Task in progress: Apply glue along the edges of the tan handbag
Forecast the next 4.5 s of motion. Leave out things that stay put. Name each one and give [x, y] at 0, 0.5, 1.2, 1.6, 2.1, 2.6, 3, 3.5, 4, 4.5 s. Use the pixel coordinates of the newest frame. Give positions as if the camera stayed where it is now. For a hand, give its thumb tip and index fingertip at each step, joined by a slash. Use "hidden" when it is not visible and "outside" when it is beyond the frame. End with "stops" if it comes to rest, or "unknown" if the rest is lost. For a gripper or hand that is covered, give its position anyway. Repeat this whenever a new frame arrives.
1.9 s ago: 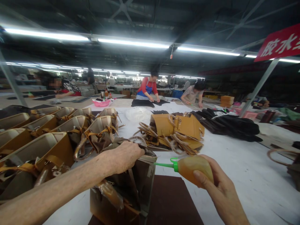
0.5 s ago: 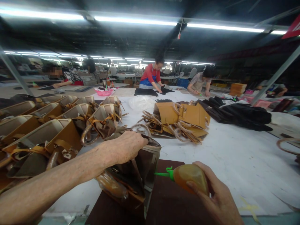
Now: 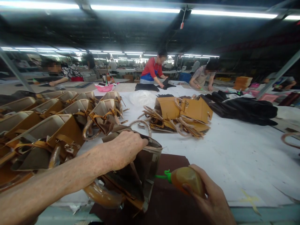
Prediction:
tan handbag with olive lining: [129, 175] [125, 192] [121, 197] [118, 200] [120, 197] [122, 194] [120, 200] [119, 203] stops
glue bottle with green nozzle: [186, 181] [183, 189] [183, 198] [181, 187] [181, 189] [181, 187] [182, 189] [181, 188] [181, 192] [181, 187]
left hand: [132, 148]/[140, 152] [113, 181]/[136, 172] unknown
right hand: [187, 184]/[190, 168] [185, 192]/[186, 176] [185, 197]/[187, 183] [182, 188]/[187, 176] [183, 190]/[187, 179] [182, 189]/[184, 177] [180, 187]/[184, 180] [182, 183]/[184, 174] [181, 186]/[183, 177] [181, 183]/[183, 175]

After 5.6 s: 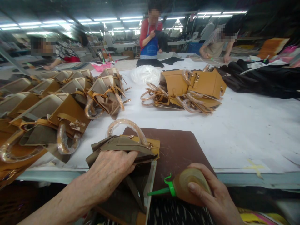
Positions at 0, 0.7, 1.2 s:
glue bottle with green nozzle: [190, 186] [191, 181] [190, 176]
right hand: [192, 179]/[191, 170] [191, 178]/[191, 166] [188, 175]/[191, 162]

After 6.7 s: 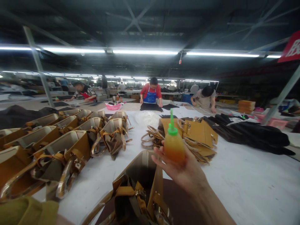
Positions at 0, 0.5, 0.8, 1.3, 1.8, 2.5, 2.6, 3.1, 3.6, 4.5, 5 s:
tan handbag with olive lining: hidden [134, 183] [131, 182] [134, 183] [131, 192] [143, 200] [143, 201] [138, 201] [141, 193] [142, 197] [145, 192]
glue bottle with green nozzle: [174, 146] [168, 148] [164, 149] [167, 148] [174, 168] [178, 169] [178, 169] [181, 168] [179, 162] [178, 169] [187, 165]
right hand: [178, 139]/[168, 143] [172, 139]/[163, 142] [169, 141]/[161, 142] [173, 140]/[164, 142] [177, 160]/[165, 157] [179, 162]/[169, 158] [179, 161]/[169, 158] [182, 159]/[174, 156] [182, 152]/[175, 151] [182, 157]/[173, 157] [189, 159]/[179, 158]

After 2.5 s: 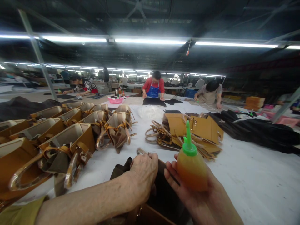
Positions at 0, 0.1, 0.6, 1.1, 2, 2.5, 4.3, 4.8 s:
tan handbag with olive lining: [151, 197] [152, 198] [147, 198] [150, 191] [149, 192] [155, 190] [130, 199] [131, 201]
glue bottle with green nozzle: [192, 169] [192, 169] [195, 168] [192, 162] [193, 169] [202, 166] [216, 192] [213, 187]
left hand: [148, 194]/[152, 165] [141, 193]/[146, 169] [130, 171]/[140, 175] [141, 170]/[144, 169] [146, 171]/[149, 170] [150, 161]/[155, 159] [154, 183]/[153, 175] [156, 187]/[153, 177]
right hand: [192, 161]/[182, 157] [192, 161]/[182, 157] [197, 159]/[186, 155] [196, 152]/[187, 149] [196, 157]/[186, 156] [204, 159]/[193, 157] [221, 193]/[222, 177] [216, 190]/[220, 175]

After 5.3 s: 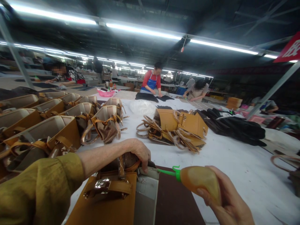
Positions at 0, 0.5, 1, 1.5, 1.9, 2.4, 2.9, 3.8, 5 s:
tan handbag with olive lining: [118, 195] [119, 197] [120, 196] [120, 195] [122, 196] [122, 197] [122, 199] [122, 203] [121, 207]
glue bottle with green nozzle: [199, 181] [198, 185] [199, 192] [199, 191] [199, 191] [198, 191] [197, 188] [197, 202] outside
left hand: [147, 180]/[143, 169] [146, 177]/[143, 170] [148, 180]/[143, 169] [148, 177]/[144, 167] [150, 175]/[146, 169] stops
right hand: [203, 185]/[207, 170] [201, 193]/[207, 175] [203, 195]/[207, 180] unknown

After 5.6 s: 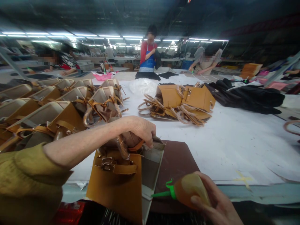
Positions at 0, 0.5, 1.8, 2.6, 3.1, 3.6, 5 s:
tan handbag with olive lining: [126, 174] [130, 150] [122, 159] [120, 160] [119, 163] [117, 168] [115, 179]
glue bottle with green nozzle: [190, 191] [189, 165] [180, 165] [180, 159] [179, 167] [181, 171] [182, 176]
left hand: [151, 147]/[148, 143] [150, 138]/[148, 137] [142, 153]/[147, 150] [143, 152]/[147, 151] [140, 156]/[146, 152] [138, 160]/[145, 156] [139, 177]/[145, 161]
right hand: [194, 193]/[193, 175] [194, 167]/[195, 157] [182, 165]/[185, 156] [183, 160]/[186, 151] [181, 169]/[185, 160] [182, 171]/[185, 165] [184, 174]/[186, 169]

